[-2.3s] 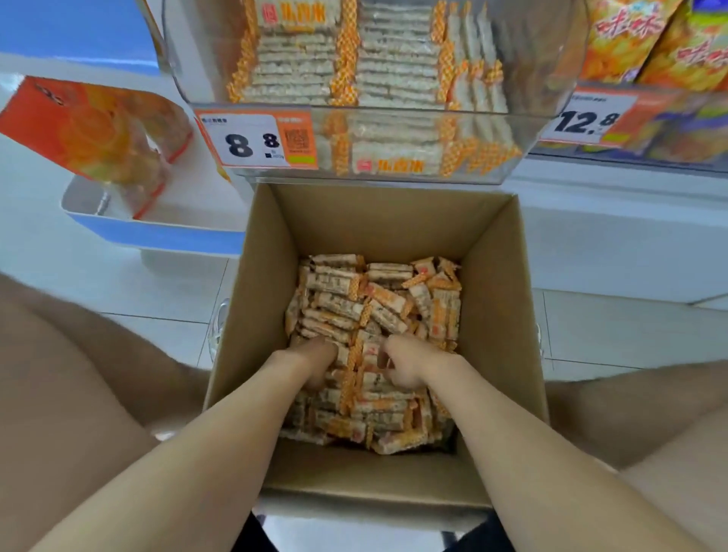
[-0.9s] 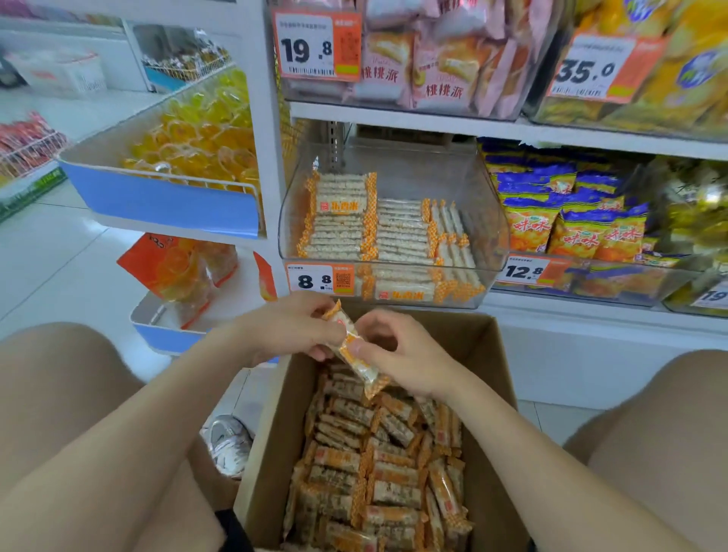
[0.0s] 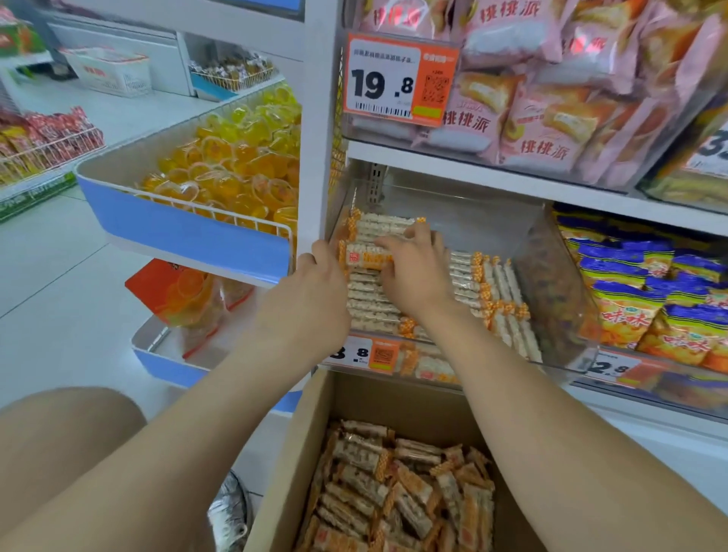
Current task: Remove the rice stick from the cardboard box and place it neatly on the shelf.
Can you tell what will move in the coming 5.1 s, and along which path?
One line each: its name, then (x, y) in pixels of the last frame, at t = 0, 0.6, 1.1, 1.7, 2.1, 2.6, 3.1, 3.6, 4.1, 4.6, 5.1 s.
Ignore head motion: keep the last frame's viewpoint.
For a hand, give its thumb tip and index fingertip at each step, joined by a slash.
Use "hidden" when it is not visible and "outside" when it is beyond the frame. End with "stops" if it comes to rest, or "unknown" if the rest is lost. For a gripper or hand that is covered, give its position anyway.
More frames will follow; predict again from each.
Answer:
bunch of orange-and-white rice stick packets: hidden hidden hidden hidden (407, 542) (419, 490) (424, 396) (381, 269) (369, 266) (370, 286) (372, 289)
left hand: (327, 298)/(327, 262) (329, 293)/(322, 257) (350, 523)/(359, 518) outside/(353, 540) outside/(353, 549) (399, 537)/(417, 482) (437, 406)/(415, 377) (335, 320)/(328, 263) (336, 318)/(320, 250) (331, 314)/(318, 257) (386, 536)/(394, 533)
right hand: (395, 268)/(379, 238) (406, 273)/(391, 263) outside outside (414, 532)/(406, 516) (441, 507)/(429, 487) (445, 427)/(441, 384) (397, 280)/(397, 255) (381, 270)/(383, 260) (405, 274)/(393, 265) outside

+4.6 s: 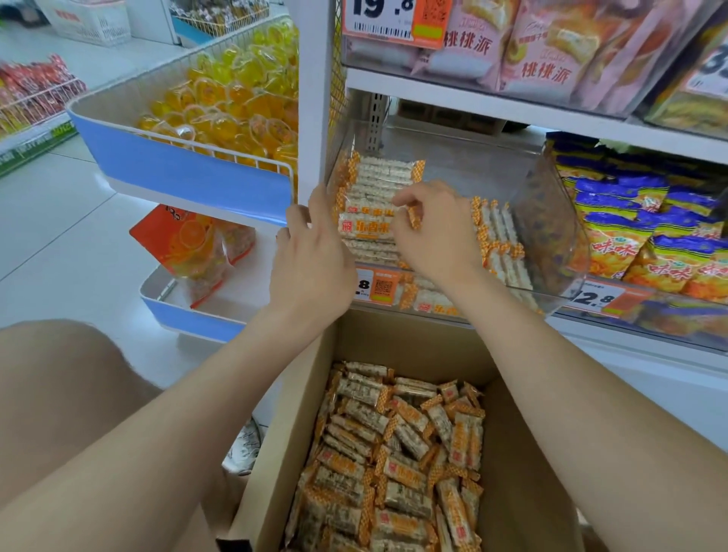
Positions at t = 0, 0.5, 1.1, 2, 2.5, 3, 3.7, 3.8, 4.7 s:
bunch of orange-and-white rice stick packets: hidden hidden hidden (426, 446) (419, 417) (425, 353) (364, 231) (364, 233) (373, 242)
left hand: (334, 247)/(321, 192) (388, 445)/(394, 443) (358, 453)/(384, 424) (354, 455)/(361, 445) (410, 442)/(413, 393) (431, 352)/(436, 319) (333, 252)/(325, 215) (335, 253)/(323, 213) (412, 336)/(415, 331)
right hand: (405, 208)/(393, 200) (434, 467)/(428, 469) (462, 484)/(448, 470) (438, 462)/(434, 439) (435, 419)/(423, 405) (439, 370)/(424, 350) (375, 231)/(378, 201) (375, 231)/(372, 215) (453, 363)/(433, 368)

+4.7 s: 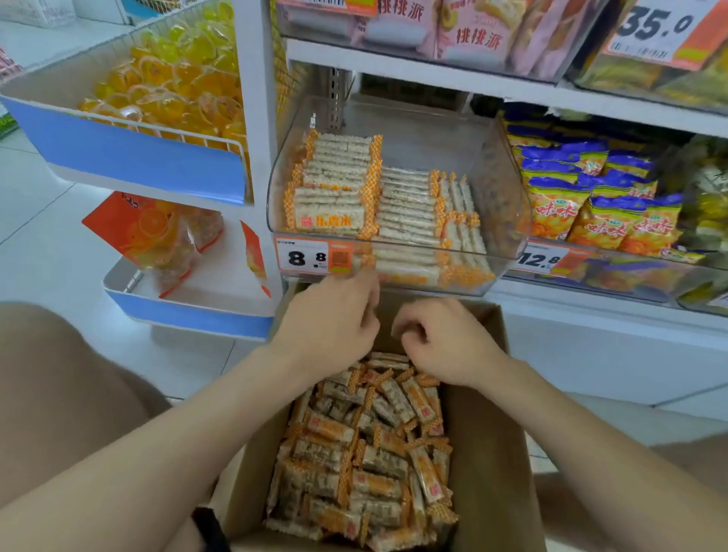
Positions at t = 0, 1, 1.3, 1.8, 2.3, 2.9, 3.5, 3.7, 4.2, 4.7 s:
bunch of orange-and-white rice stick packets: hidden (410, 403) (407, 386) (391, 361) (369, 308) (326, 221) (334, 226) stops
left hand: (369, 306)/(371, 301) (320, 407)/(340, 383) (359, 395)/(355, 383) (382, 353)/(379, 373) (348, 324)/(374, 288) (287, 238)/(276, 174) (277, 251)/(274, 194) (330, 297)/(340, 283) (322, 429)/(334, 420) (314, 443)/(324, 431)
right hand: (412, 330)/(393, 337) (413, 425)/(406, 391) (398, 404)/(417, 354) (400, 360)/(410, 337) (374, 319)/(369, 277) (351, 231)/(344, 216) (389, 218)/(368, 202) (391, 323)/(370, 323) (393, 448)/(386, 441) (396, 471)/(383, 439)

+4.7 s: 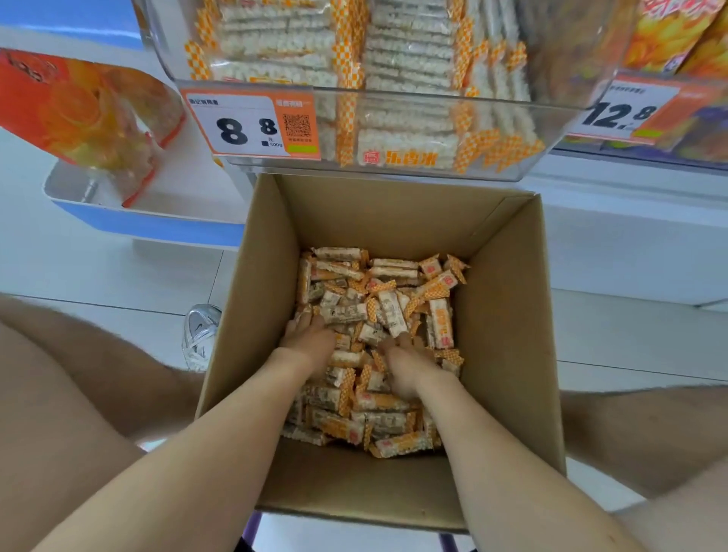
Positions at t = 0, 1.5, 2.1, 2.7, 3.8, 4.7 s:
bunch of orange-and-white rice stick packets: hidden (422, 38) outside outside outside outside
left hand: (311, 355)/(323, 342) (238, 30)/outside outside (383, 24)/outside (388, 279)/(380, 281) (382, 308)/(398, 261)
right hand: (400, 378)/(387, 347) (433, 72)/outside outside outside (472, 288)/(465, 306) (416, 322)/(425, 278)

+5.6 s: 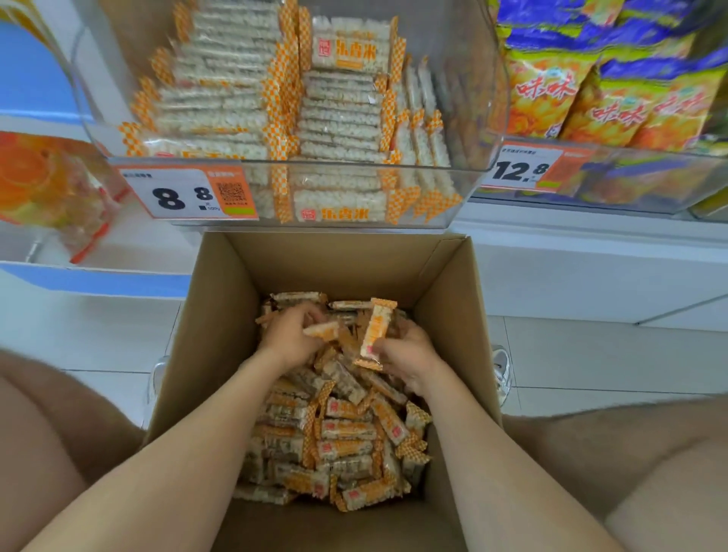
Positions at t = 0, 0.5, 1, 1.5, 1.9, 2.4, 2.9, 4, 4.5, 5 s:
bunch of orange-and-white rice stick packets: (374, 332) (351, 332) (332, 291) (317, 150) (355, 53) (336, 56) (325, 55) (347, 58) stops
bunch of orange-and-white rice stick packets: hidden hidden hidden hidden hidden hidden hidden hidden (353, 360) (380, 325)
left hand: (321, 341)/(322, 324) (326, 361)/(348, 314) (333, 335)/(331, 273) (319, 158)/(316, 79) (300, 75)/(286, 8) (309, 92)/(283, 25) (310, 89)/(283, 26) (307, 365)/(319, 346) (276, 384)/(306, 346) (333, 364)/(330, 338)
right hand: (370, 350)/(384, 321) (350, 335)/(378, 297) (330, 310)/(365, 286) (343, 165)/(338, 107) (378, 54)/(388, 29) (357, 59)/(366, 21) (362, 88)/(340, 2) (388, 375)/(383, 374) (360, 381)/(353, 370) (382, 311)/(377, 308)

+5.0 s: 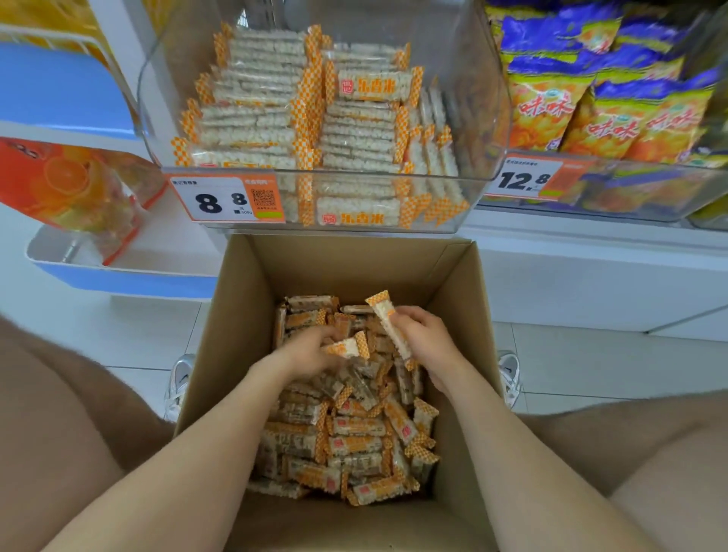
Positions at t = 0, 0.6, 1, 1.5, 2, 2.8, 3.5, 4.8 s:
bunch of orange-and-white rice stick packets: (391, 326) (371, 312) (358, 258) (376, 87) (345, 96) (361, 107) stops
left hand: (347, 362)/(343, 337) (325, 346)/(361, 302) (343, 281)/(377, 234) (331, 131)/(319, 74) (327, 146)/(301, 77) (341, 264)/(333, 261) (305, 396)/(327, 376) (359, 337)/(356, 306)
right hand: (394, 312)/(389, 309) (377, 312)/(390, 282) (376, 283)/(362, 222) (399, 97)/(403, 56) (361, 103)/(373, 57) (371, 271)/(378, 285) (400, 416)/(389, 400) (370, 317)/(381, 303)

